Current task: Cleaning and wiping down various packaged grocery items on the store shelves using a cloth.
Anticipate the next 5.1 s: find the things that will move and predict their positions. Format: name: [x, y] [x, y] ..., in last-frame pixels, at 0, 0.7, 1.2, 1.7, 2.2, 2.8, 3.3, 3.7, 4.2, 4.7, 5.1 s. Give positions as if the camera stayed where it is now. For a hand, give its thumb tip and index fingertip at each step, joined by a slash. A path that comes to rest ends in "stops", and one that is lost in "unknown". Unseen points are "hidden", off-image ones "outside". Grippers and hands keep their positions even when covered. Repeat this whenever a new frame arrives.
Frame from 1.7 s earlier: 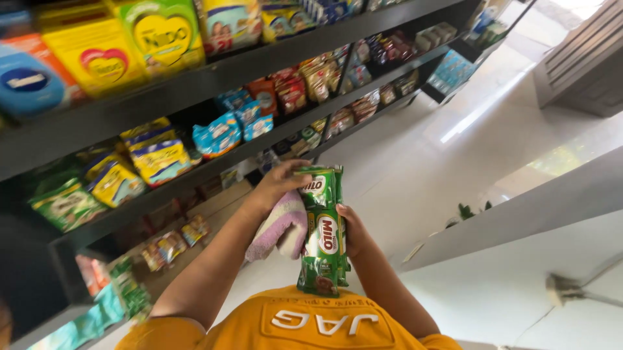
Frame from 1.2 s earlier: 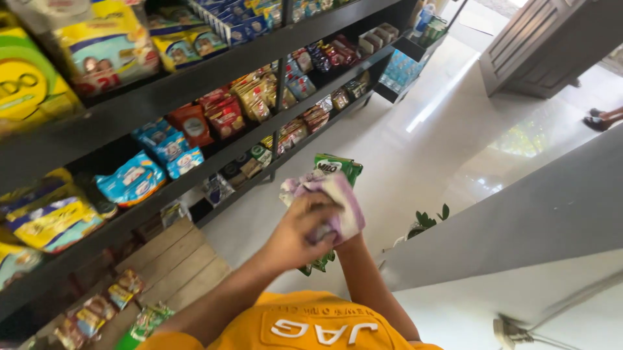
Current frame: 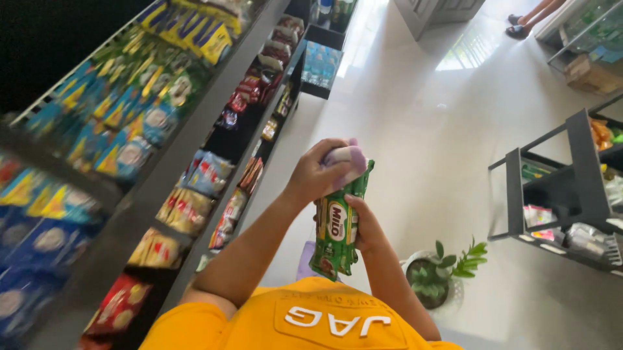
purple and white striped cloth: [345, 162] [367, 71] outside outside outside outside outside outside [354, 85] [388, 163] [405, 261]
green Milo sachet bundle: [341, 220] [395, 34] outside outside outside outside outside outside hidden hidden hidden
left hand: [352, 171]/[350, 148] [373, 85]/[369, 73] outside outside outside outside outside outside [364, 92]/[347, 102] [405, 168]/[392, 181] [420, 266]/[398, 288]
right hand: [347, 192]/[331, 198] [401, 36]/[370, 39] outside outside outside outside outside outside [347, 73]/[336, 89] [380, 163]/[372, 178] [336, 261]/[329, 257]

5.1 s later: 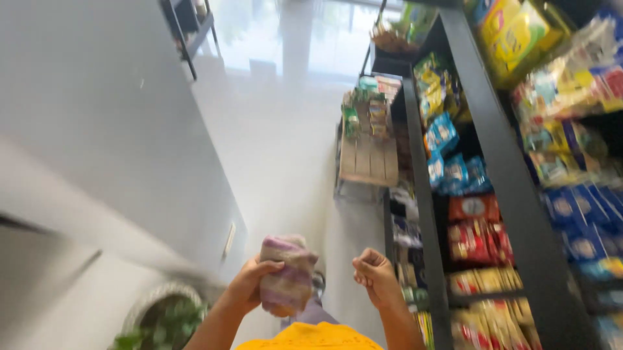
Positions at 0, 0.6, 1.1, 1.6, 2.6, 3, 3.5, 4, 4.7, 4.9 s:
purple and white striped cloth: [286, 274] [302, 105] [320, 71] [335, 84] outside outside outside outside outside outside
green Milo sachet bundle: [350, 121] [350, 121] [350, 121] [350, 128] [342, 14] [334, 19] [321, 3] outside outside outside
left hand: [278, 266]/[290, 249] [299, 97]/[298, 100] [324, 67]/[323, 72] [336, 82]/[336, 87] outside outside outside outside outside outside
right hand: [356, 263]/[363, 266] [332, 105]/[327, 109] [328, 105]/[335, 107] [343, 130]/[359, 120] [330, 6]/[349, 6] [326, 10]/[347, 8] outside outside outside outside

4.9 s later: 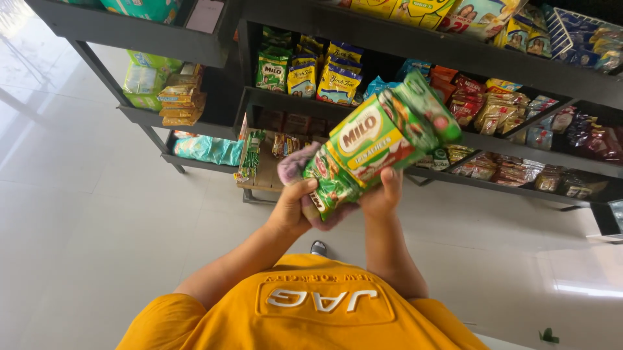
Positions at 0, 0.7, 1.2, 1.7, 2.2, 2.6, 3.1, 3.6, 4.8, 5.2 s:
purple and white striped cloth: [300, 175] [298, 184] [254, 96] [261, 122] [239, 122] [221, 147] [259, 174] [205, 133] [46, 215] outside
green Milo sachet bundle: [375, 144] [353, 124] [324, 146] [296, 172] [284, 177] [287, 199] [275, 221] [275, 197] [135, 217] [22, 211]
left hand: [312, 181]/[315, 152] [327, 196]/[324, 193] [276, 115]/[253, 78] [283, 143]/[285, 116] [272, 144]/[262, 125] [192, 105]/[211, 113] [266, 199]/[273, 185] [268, 142]/[264, 146] [116, 237]/[57, 176] outside
right hand: [383, 171]/[393, 135] [370, 137]/[357, 117] [357, 149]/[309, 128] [329, 164]/[282, 177] [318, 169]/[270, 178] [304, 180]/[283, 191] [281, 213]/[279, 214] [278, 185]/[280, 189] [157, 180]/[129, 184] [25, 162]/outside

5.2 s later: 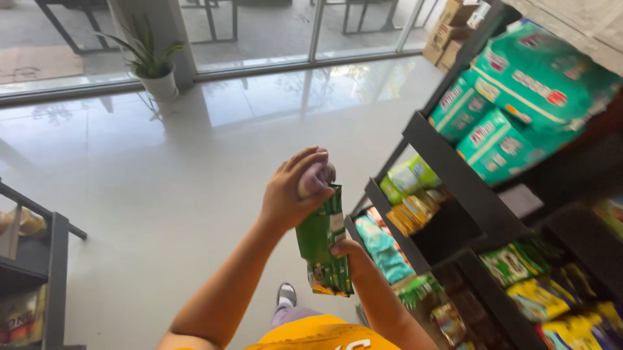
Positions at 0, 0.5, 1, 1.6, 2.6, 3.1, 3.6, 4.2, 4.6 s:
purple and white striped cloth: [315, 179] [224, 82] [255, 83] [252, 176] outside outside outside outside hidden
green Milo sachet bundle: [323, 238] [282, 140] [272, 174] [303, 179] outside outside outside hidden hidden
left hand: [335, 196]/[325, 157] [212, 67]/[234, 65] [262, 89]/[266, 88] [227, 201]/[256, 183] outside outside outside unknown
right hand: [349, 211]/[316, 199] [312, 141]/[272, 148] [290, 194]/[284, 188] [301, 202]/[298, 193] outside outside outside unknown

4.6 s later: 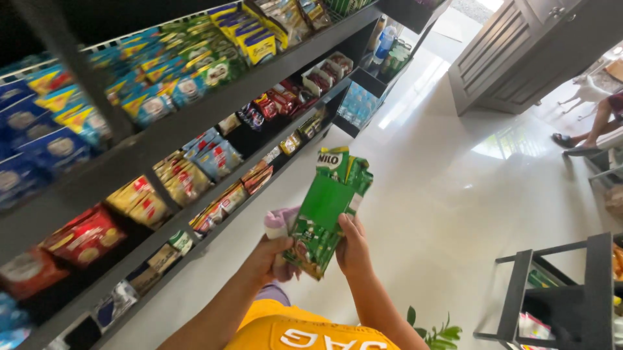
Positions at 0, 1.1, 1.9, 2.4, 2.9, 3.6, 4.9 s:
purple and white striped cloth: [280, 236] [388, 8] outside [381, 1] [373, 38] [361, 169] outside
green Milo sachet bundle: [327, 208] outside outside outside outside hidden hidden
left hand: [290, 237]/[296, 239] [402, 13]/[391, 1] outside outside [374, 29]/[361, 36] [378, 173]/[355, 187] outside
right hand: [342, 214]/[339, 203] [405, 28]/[408, 22] outside outside [372, 11]/outside [350, 166]/[339, 168] outside

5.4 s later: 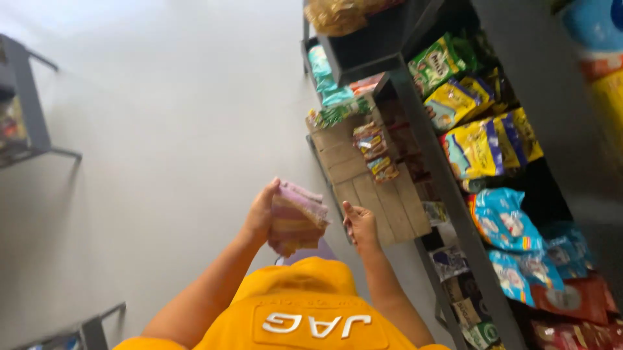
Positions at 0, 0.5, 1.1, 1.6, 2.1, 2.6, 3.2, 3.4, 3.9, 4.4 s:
purple and white striped cloth: [296, 218] [310, 138] [259, 89] [280, 50] [288, 89] [317, 122] [339, 129] [342, 127] [360, 85] [368, 2]
green Milo sachet bundle: [341, 113] [341, 113] [342, 112] [360, 146] [353, 194] [377, 188] [400, 159] [404, 158] [402, 147] [380, 117]
small yellow and red sachet: [312, 117] [312, 117] [306, 109] [315, 108] [318, 81] [345, 109] [359, 111] [365, 105] [379, 71] hidden
left hand: [274, 181]/[283, 193] [308, 118]/[311, 121] [250, 77]/[261, 77] [285, 48]/[305, 36] [309, 77]/[316, 81] [339, 102]/[343, 96] [355, 113]/[349, 108] [357, 112]/[357, 109] [368, 75]/[368, 79] [361, 62]/[399, 24]
right hand: [349, 202]/[347, 224] [345, 114]/[346, 127] [338, 113]/[339, 117] [344, 142]/[360, 148] [333, 191]/[347, 194] [353, 186]/[374, 189] [384, 160]/[402, 162] [387, 159]/[404, 162] [383, 148]/[401, 148] [352, 133]/[368, 121]

